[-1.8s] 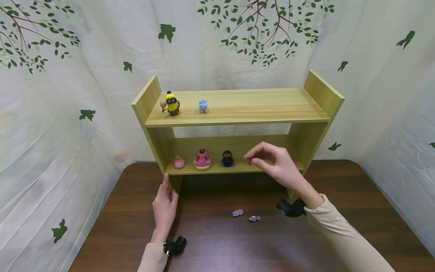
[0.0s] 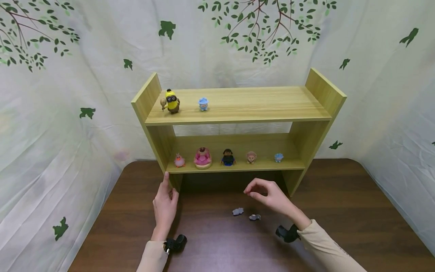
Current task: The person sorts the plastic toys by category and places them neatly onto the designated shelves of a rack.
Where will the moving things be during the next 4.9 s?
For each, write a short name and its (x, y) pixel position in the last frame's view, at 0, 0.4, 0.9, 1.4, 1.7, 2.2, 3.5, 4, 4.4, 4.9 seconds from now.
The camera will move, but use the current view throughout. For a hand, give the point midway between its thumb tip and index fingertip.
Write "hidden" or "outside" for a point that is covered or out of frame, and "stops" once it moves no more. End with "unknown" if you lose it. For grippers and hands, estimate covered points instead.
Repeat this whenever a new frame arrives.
small gray animal figurine: (238, 212) (238, 212) (238, 212) (238, 212) (237, 211) (236, 212) (238, 207) (240, 203) (242, 198) (245, 191)
right hand: (242, 193) (240, 200) (238, 207) (234, 211) (231, 213) (227, 213) (230, 204) (232, 201) (234, 198) (237, 191)

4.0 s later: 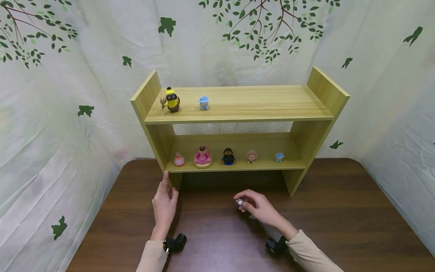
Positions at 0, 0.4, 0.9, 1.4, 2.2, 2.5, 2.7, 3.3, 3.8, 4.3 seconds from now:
small gray animal figurine: (240, 203) (243, 198) (246, 191) (248, 184) (249, 173) (250, 170) (250, 166) (250, 158) (247, 153) (248, 145)
right hand: (232, 201) (234, 197) (237, 191) (239, 184) (242, 173) (242, 171) (243, 167) (241, 159) (240, 154) (240, 146)

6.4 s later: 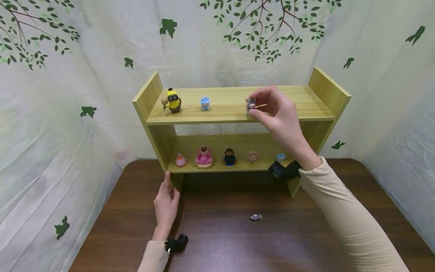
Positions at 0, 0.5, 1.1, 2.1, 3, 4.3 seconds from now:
small gray animal figurine: (251, 105) (251, 99) (250, 94) (246, 101) stops
right hand: (244, 105) (243, 99) (243, 93) (238, 99) (242, 97) (262, 114)

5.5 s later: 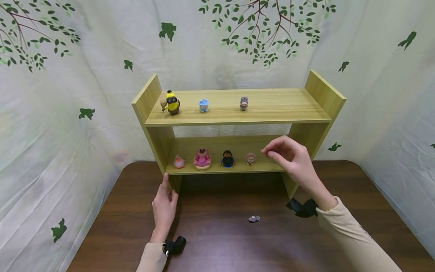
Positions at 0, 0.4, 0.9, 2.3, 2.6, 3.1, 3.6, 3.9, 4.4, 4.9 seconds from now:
right hand: (261, 152) (259, 163) (256, 176) (250, 202) (250, 206) (248, 214) (247, 219) stops

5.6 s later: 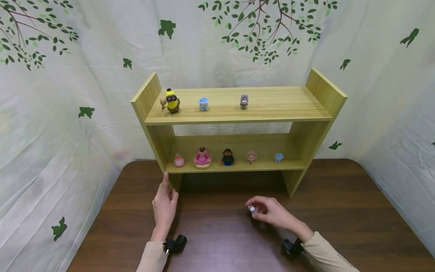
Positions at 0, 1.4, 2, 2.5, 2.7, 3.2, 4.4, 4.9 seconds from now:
small gray animal figurine: (253, 209) (257, 187) (263, 176) (270, 163) (273, 157) (276, 148) (292, 115) (294, 105)
right hand: (243, 210) (248, 188) (255, 176) (261, 164) (264, 159) (268, 150) (284, 116) (287, 104)

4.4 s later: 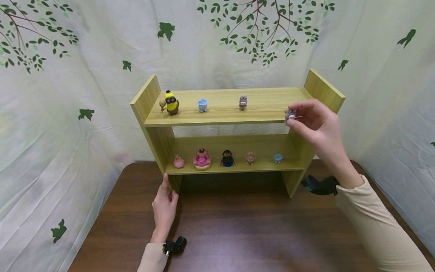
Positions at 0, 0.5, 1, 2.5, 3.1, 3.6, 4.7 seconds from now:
small gray animal figurine: (290, 116) (293, 106) (293, 99) (289, 102) stops
right hand: (283, 116) (286, 105) (284, 98) (281, 99) (287, 95) (297, 99) (299, 136)

